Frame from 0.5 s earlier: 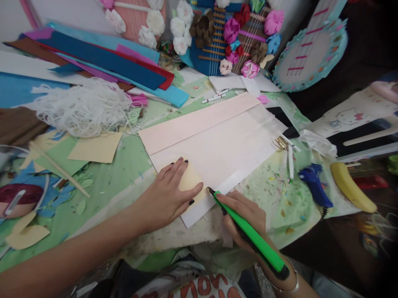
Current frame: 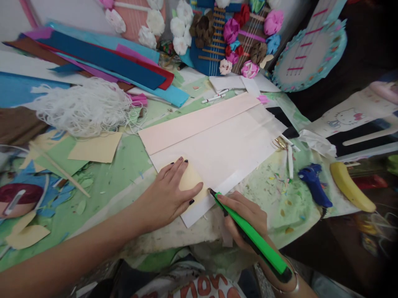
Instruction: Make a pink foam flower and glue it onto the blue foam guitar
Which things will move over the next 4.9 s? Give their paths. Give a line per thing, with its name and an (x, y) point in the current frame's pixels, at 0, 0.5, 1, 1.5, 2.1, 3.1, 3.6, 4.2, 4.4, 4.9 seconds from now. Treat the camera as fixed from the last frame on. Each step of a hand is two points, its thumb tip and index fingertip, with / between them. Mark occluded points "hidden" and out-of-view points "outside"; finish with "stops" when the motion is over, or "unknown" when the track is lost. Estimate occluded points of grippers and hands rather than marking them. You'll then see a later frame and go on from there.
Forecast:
green and black utility knife: (250, 233) (253, 238) (255, 240) (255, 240) (277, 190) (190, 144) stops
left hand: (190, 198)/(203, 186) (190, 198)/(202, 186) (190, 198)/(202, 186) (190, 198)/(202, 186) (191, 200)/(202, 186) (193, 201)/(193, 173) stops
right hand: (230, 213)/(219, 199) (232, 214)/(221, 202) (233, 215)/(222, 203) (233, 216)/(223, 203) (255, 181)/(253, 164) (176, 158)/(173, 151) (177, 160)/(172, 152) stops

